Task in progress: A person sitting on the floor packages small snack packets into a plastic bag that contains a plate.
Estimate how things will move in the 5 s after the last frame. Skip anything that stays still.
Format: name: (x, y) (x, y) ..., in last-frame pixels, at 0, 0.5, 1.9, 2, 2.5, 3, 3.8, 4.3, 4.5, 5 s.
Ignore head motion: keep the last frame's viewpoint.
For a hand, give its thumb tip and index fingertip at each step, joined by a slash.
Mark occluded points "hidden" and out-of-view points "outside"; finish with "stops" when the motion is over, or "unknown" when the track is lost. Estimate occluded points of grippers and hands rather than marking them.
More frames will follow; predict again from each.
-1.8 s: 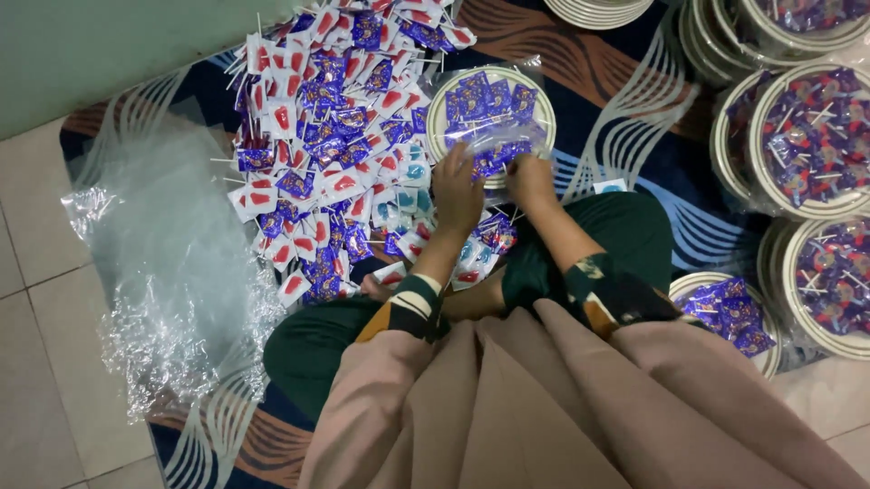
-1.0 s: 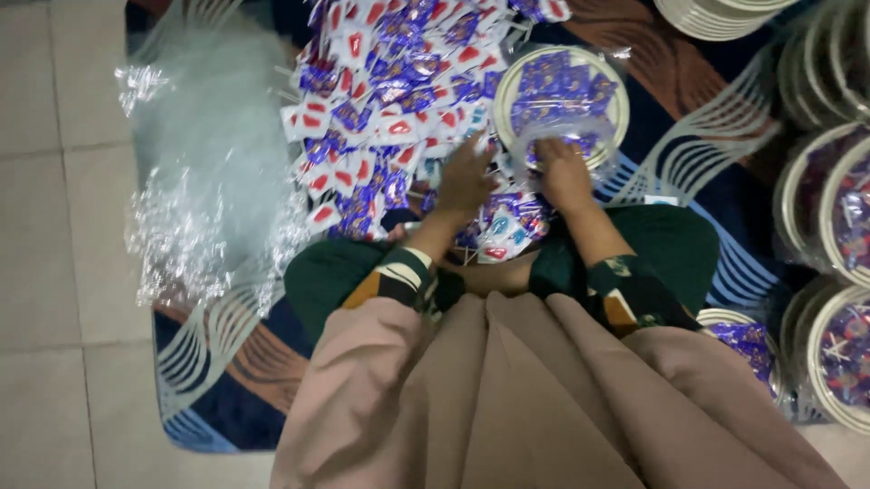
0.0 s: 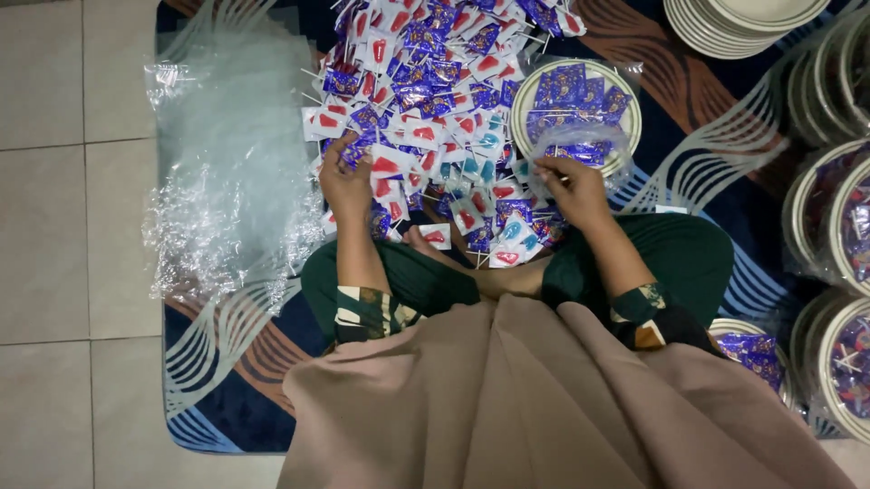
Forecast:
purple lollipop packet: (353, 152) (443, 152) (558, 155) (555, 157) hidden hidden hidden hidden hidden hidden
purple lollipop packet: hidden hidden hidden hidden hidden hidden (464, 158) (506, 195) (565, 178) (546, 162)
left hand: (367, 161)/(351, 135) (447, 167)/(434, 145) (552, 184)/(554, 151) (548, 188)/(553, 154) (553, 194)/(555, 157) (501, 176)/(495, 143) (465, 170)/(463, 144) (494, 185)/(503, 164) (522, 201)/(523, 171) (538, 215)/(537, 175)
right hand: (543, 172)/(535, 158) (499, 195)/(498, 192) (567, 161)/(578, 144) (558, 160)/(575, 149) (549, 156)/(559, 158) (557, 161)/(562, 149) (535, 174)/(530, 152) (538, 213)/(536, 205) (586, 205)/(587, 199) (555, 155)/(556, 159)

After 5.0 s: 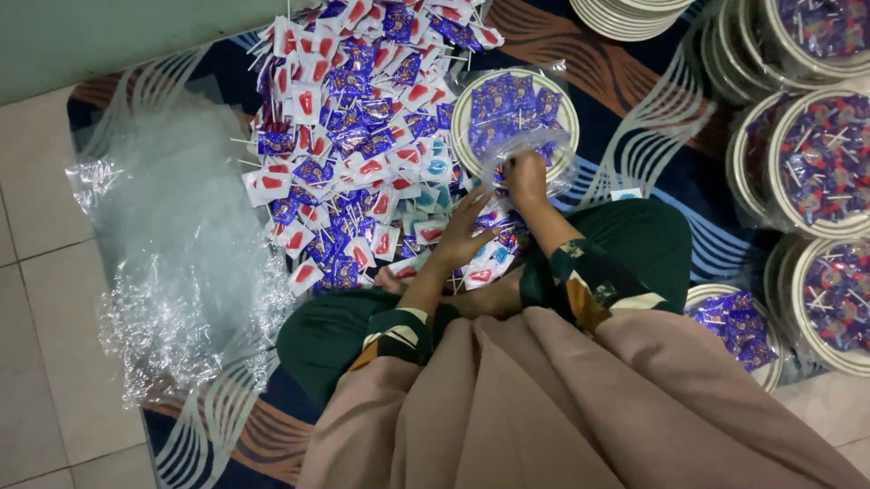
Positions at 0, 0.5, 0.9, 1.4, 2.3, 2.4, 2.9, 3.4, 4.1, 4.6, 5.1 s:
purple lollipop packet: hidden hidden hidden (381, 208) (569, 165) (545, 151) (526, 153) hidden hidden hidden hidden
purple lollipop packet: hidden hidden hidden hidden (453, 242) (455, 244) (456, 246) (470, 234) (523, 157) (503, 165) hidden
left hand: (503, 230)/(494, 192) (496, 233)/(489, 199) (404, 222)/(377, 205) (394, 203)/(372, 182) (473, 230)/(473, 205) (476, 234)/(475, 207) (473, 235)/(473, 210) (488, 237)/(480, 221) (491, 239)/(487, 209) (394, 217)/(379, 203) (398, 224)/(379, 211)
right hand: (507, 162)/(509, 166) (499, 177)/(502, 182) (513, 180)/(499, 172) (503, 193)/(488, 179) (568, 185)/(573, 184) (558, 171)/(558, 176) (531, 165)/(535, 165) (493, 205)/(486, 194) (526, 171)/(528, 162) (504, 166)/(502, 162) (527, 174)/(512, 170)

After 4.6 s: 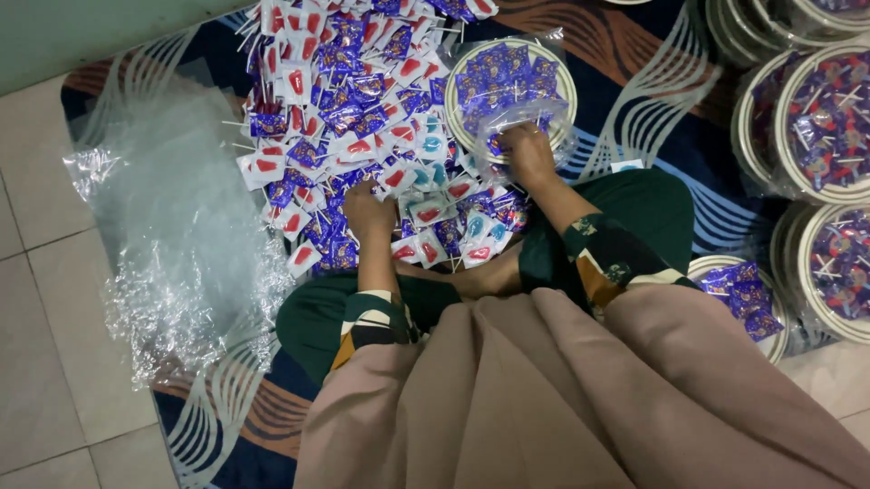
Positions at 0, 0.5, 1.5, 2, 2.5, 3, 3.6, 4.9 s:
purple lollipop packet: hidden (369, 185) (526, 152) (498, 143) (502, 140) (502, 140) (502, 140) hidden
left hand: (390, 200)/(375, 186) (396, 206)/(376, 194) (451, 188)/(439, 166) (438, 204)/(435, 178) (429, 205)/(409, 193) (421, 198)/(411, 177) (403, 200)/(398, 192) (484, 170)/(471, 157)
right hand: (499, 143)/(498, 140) (523, 150)/(507, 147) (541, 178)/(537, 168) (510, 147)/(507, 142) (532, 144)/(525, 136) (469, 193)/(458, 179) (533, 151)/(540, 147) (557, 150)/(556, 142)

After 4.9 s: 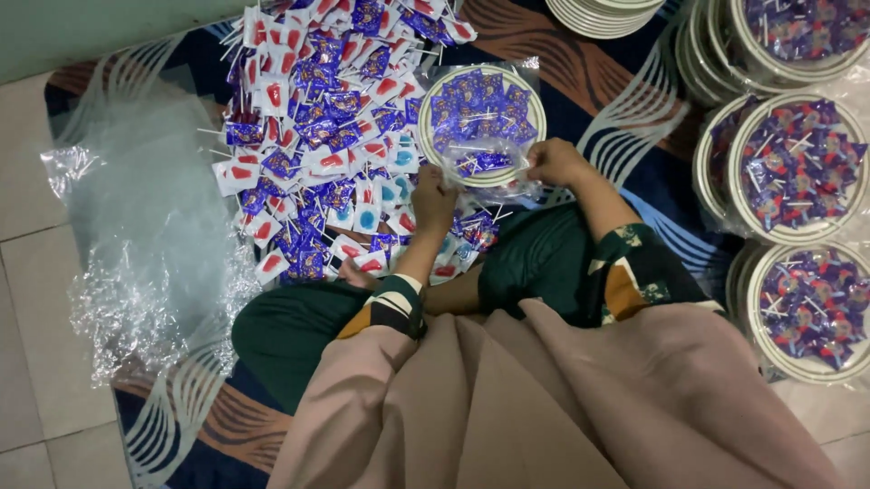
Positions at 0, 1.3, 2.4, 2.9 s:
clear plastic bag around a plate: (481, 132) (483, 141) (482, 143) (480, 158)
left hand: (454, 189)/(442, 176) (436, 213)/(425, 211) (415, 227)/(420, 220) (426, 272)/(436, 271)
right hand: (529, 174)/(528, 166) (562, 172)/(565, 164) (575, 207)/(569, 199) (554, 170)/(548, 164)

